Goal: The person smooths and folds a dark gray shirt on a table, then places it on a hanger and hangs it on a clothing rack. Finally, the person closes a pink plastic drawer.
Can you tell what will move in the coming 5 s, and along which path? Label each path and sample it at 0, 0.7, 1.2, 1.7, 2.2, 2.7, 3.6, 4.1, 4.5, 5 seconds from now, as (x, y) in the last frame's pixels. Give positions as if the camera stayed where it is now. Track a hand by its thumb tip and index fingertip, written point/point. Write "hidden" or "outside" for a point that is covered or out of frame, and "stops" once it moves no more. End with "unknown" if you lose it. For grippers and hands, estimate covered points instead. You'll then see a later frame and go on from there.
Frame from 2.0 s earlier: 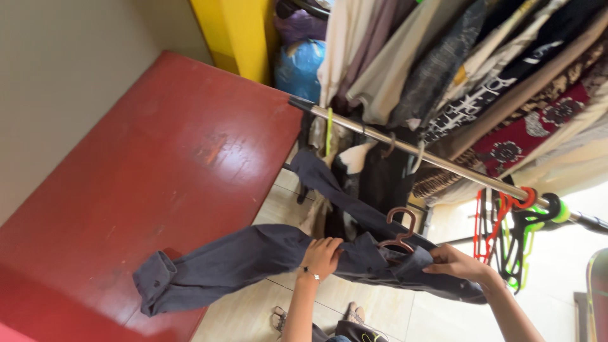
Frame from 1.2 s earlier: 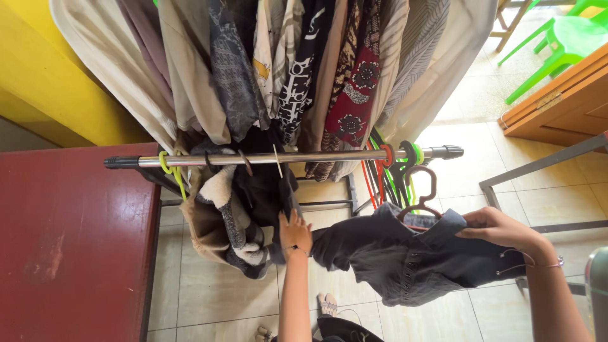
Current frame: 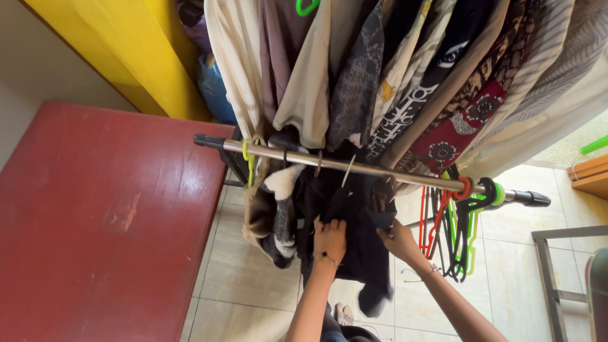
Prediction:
dark gray shirt: (366, 249) (376, 251) (377, 241) (342, 237) stops
brown hanger: (382, 204) (378, 155) (378, 155) (378, 155) (373, 171) (363, 180) (363, 180) (363, 180) hidden hidden
left hand: (340, 235)/(342, 223) (356, 179)/(355, 147) (353, 175)/(359, 142) (351, 177)/(359, 146) (353, 178)/(354, 148) (319, 190)/(330, 160) (239, 313)/(218, 289) outside outside outside
right hand: (379, 230)/(387, 224) (393, 233)/(400, 229) (383, 211)/(390, 207) (380, 182)/(388, 162) (375, 175)/(375, 155) (371, 192)/(368, 162) (305, 253)/(295, 214) outside/(202, 320) outside outside

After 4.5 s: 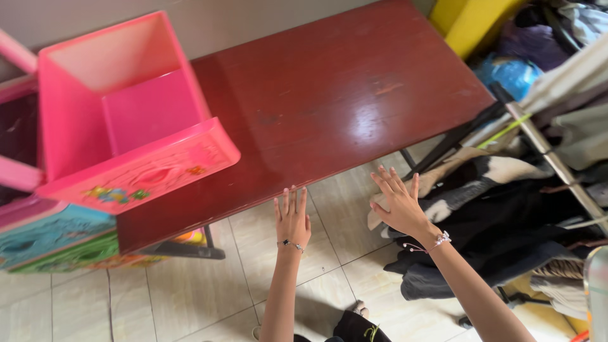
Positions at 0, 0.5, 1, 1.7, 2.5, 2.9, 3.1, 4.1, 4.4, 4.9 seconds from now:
pink plastic drawer: (133, 119) (133, 119) (133, 119) (133, 119) (175, 124) (182, 138) (186, 147) (186, 157) (192, 167) (186, 179)
left hand: (305, 215)/(302, 188) (240, 222)/(231, 196) (153, 210)/(134, 189) (123, 178)/(101, 169) (106, 178)/(100, 170) (112, 193)/(107, 192) (117, 206)/(104, 200) (129, 218)/(93, 185) (123, 232)/(88, 197) (116, 246)/(81, 214)
right hand: (373, 204)/(374, 174) (307, 203)/(305, 171) (255, 191)/(249, 158) (215, 130)/(226, 102) (241, 120)/(234, 94) (252, 140)/(246, 111) (256, 154)/(250, 118) (250, 164)/(249, 132) (256, 178)/(249, 134) (248, 177)/(242, 139)

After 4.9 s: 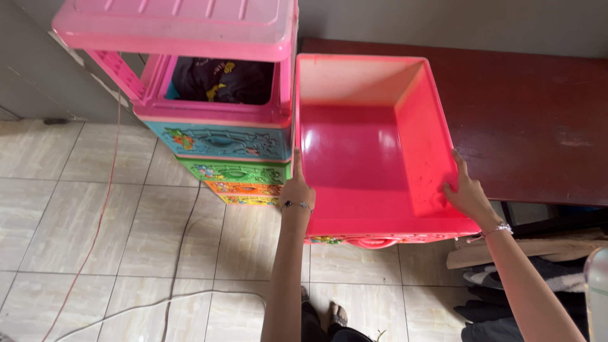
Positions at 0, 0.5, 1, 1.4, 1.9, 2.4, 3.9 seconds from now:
pink plastic drawer: (369, 157) (374, 160) (376, 194) (378, 242) (332, 286) (228, 261) (171, 228)
left hand: (305, 189)/(294, 149) (304, 189)/(293, 157) (302, 223)/(292, 183) (296, 246)/(290, 213) (249, 279)/(243, 235) (148, 264)/(137, 225) (86, 229)/(77, 189)
right hand: (447, 186)/(458, 151) (446, 188)/(459, 157) (451, 213)/(461, 175) (458, 277)/(477, 240) (433, 315)/(451, 271) (343, 283)/(352, 234) (295, 251)/(303, 200)

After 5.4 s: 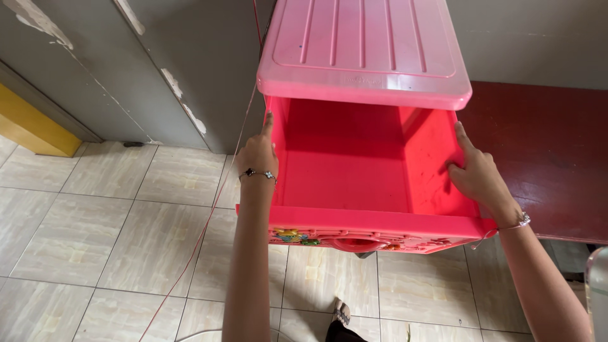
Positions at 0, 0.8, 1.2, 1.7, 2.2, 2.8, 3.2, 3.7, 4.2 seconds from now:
pink plastic drawer: (356, 176) (352, 175) (355, 160) (355, 167) (361, 157) (367, 150) stops
left hand: (271, 146)/(268, 112) (325, 218)/(292, 169) (326, 171)/(301, 133) (314, 187)/(291, 158) (332, 155)/(318, 130) (340, 140)/(328, 116) (342, 137)/(330, 114) (345, 138)/(334, 116) (339, 204)/(345, 181)
right hand: (454, 167)/(462, 122) (431, 215)/(452, 169) (444, 161)/(448, 139) (409, 198)/(423, 173) (406, 165)/(428, 143) (410, 147)/(433, 126) (411, 144)/(434, 122) (413, 139)/(443, 121) (349, 210)/(348, 187)

